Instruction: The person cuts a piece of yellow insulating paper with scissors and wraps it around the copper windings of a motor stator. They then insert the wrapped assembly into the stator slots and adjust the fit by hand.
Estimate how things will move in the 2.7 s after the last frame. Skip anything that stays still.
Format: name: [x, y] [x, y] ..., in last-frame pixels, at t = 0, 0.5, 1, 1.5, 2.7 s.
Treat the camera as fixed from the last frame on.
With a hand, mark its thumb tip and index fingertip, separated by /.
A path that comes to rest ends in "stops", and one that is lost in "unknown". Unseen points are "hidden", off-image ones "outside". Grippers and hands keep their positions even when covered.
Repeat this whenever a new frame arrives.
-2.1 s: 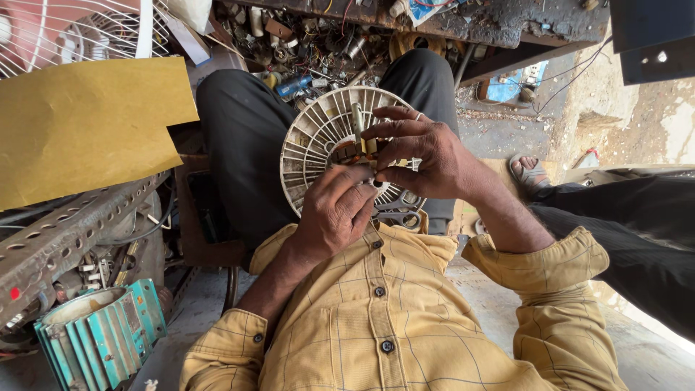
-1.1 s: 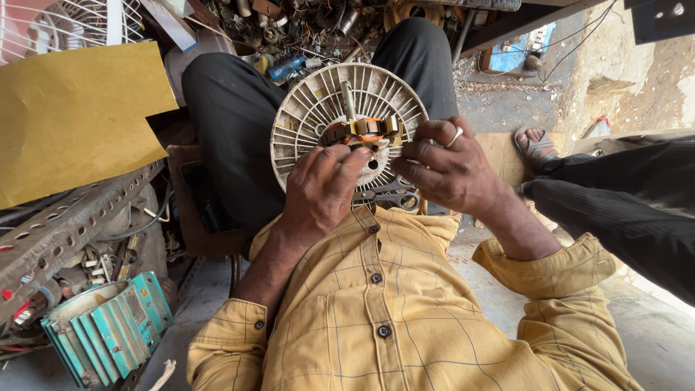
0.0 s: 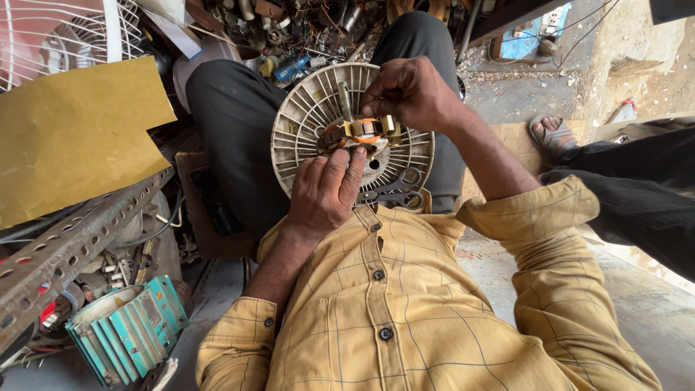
fan motor stator on round white grille: [353, 135] [351, 144] [349, 141] [347, 141] [354, 151]
left hand: [354, 169]/[360, 146] [351, 157]/[360, 144] [365, 156]/[356, 134] [358, 153]/[354, 138] [373, 155]/[370, 134]
right hand: [362, 112]/[365, 103] [353, 111]/[353, 97] [354, 102]/[354, 89] [354, 102]/[354, 90] unknown

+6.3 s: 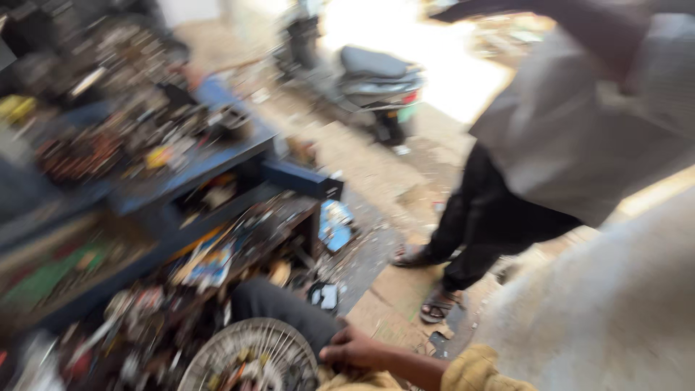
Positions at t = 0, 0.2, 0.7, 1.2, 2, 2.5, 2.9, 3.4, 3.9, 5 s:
fan motor stator on round white grille: [252, 367] [247, 385] [240, 377] [241, 378] [244, 380] [252, 383] [252, 382] [252, 383] [239, 382] [244, 383]
thin copper wire: hidden hidden hidden hidden hidden [232, 348] [223, 346] [208, 316] [204, 315] [196, 320]
left hand: [249, 361]/[246, 356] [250, 377]/[246, 371] [249, 373]/[237, 359] [250, 374]/[240, 363] [254, 385]/[247, 368] [263, 390]/[252, 379] [265, 389]/[251, 379] outside/[251, 376] outside/[205, 381] [249, 370]/[243, 364]
right hand: [306, 351]/[316, 361] [306, 347]/[318, 359] [319, 240]/[277, 258] [310, 268]/[272, 292] [229, 342]/[212, 356] [234, 354]/[227, 353] [208, 347]/[214, 338] [248, 372]/[238, 366] [229, 353]/[223, 347] [275, 366]/[259, 369]

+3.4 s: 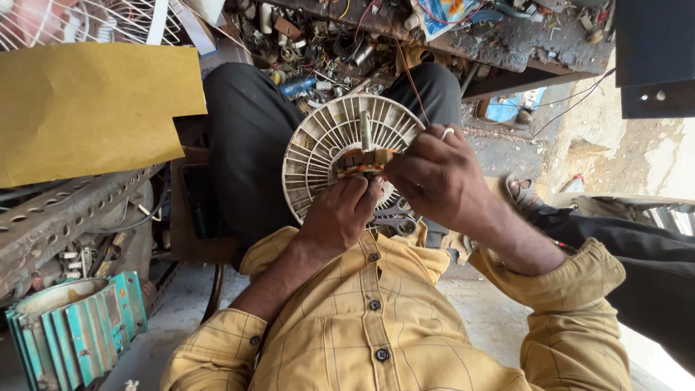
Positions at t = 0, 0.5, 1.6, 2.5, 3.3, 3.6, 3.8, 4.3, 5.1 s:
thin copper wire: [413, 87] [417, 86] [397, 72] hidden [375, 55] [372, 66] [359, 83] hidden hidden
left hand: [372, 198]/[378, 175] [369, 185]/[360, 149] [391, 181]/[391, 167] [386, 171]/[384, 146] [389, 161]/[387, 104] [387, 167]/[378, 97] [363, 103]/[350, 63] [375, 161]/[367, 100] [338, 133]/[313, 79]
right hand: [387, 177]/[388, 165] [395, 147]/[400, 139] [407, 199]/[397, 188] [383, 120]/[368, 113] [381, 107]/[377, 97] [371, 104]/[370, 92] [366, 98]/[365, 88] [372, 87]/[370, 78] [382, 88]/[372, 74]

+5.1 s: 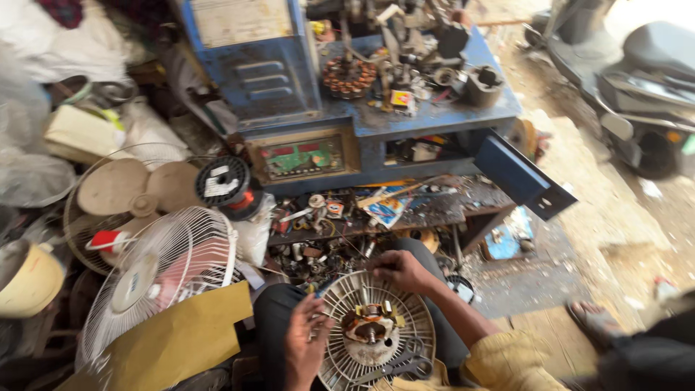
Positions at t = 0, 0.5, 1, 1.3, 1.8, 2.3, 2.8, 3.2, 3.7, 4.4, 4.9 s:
left hand: [338, 307]/[316, 279] [340, 311]/[320, 291] [341, 314]/[328, 295] [343, 318]/[331, 293] [344, 322]/[333, 295] [343, 319]/[334, 296] [345, 310]/[332, 291] [344, 313]/[333, 292] [345, 313]/[331, 290] [341, 309]/[325, 286] [342, 313]/[324, 291]
right hand: [362, 269]/[355, 263] [363, 273]/[352, 261] [369, 273]/[358, 260] [370, 272]/[361, 260] [371, 271]/[361, 260] [369, 271]/[360, 260] [365, 268]/[359, 260] [366, 268]/[359, 261] [369, 267]/[363, 261] [380, 263]/[367, 239] outside/[596, 150]

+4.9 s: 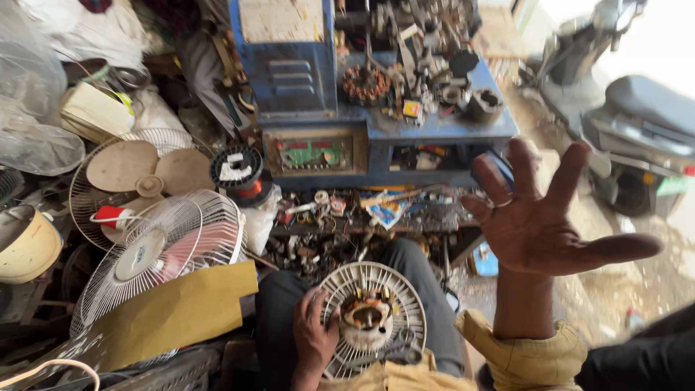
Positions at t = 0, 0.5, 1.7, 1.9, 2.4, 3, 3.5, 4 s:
right hand: [653, 248]/[575, 153] [436, 297]/[422, 316] [425, 298]/[420, 314] [425, 298]/[419, 313] [425, 297]/[421, 312] [418, 299]/[416, 300] stops

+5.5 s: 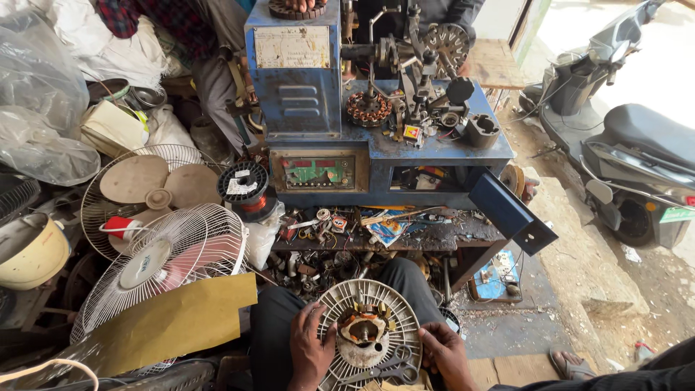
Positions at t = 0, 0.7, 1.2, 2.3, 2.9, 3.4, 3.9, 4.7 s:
right hand: [414, 319]/[412, 320] [414, 318]/[413, 320] [415, 319]/[413, 320] [417, 318]/[414, 321] [416, 317]/[413, 319] [413, 313]/[410, 317] [433, 294]/[433, 281] [411, 321]/[507, 209]

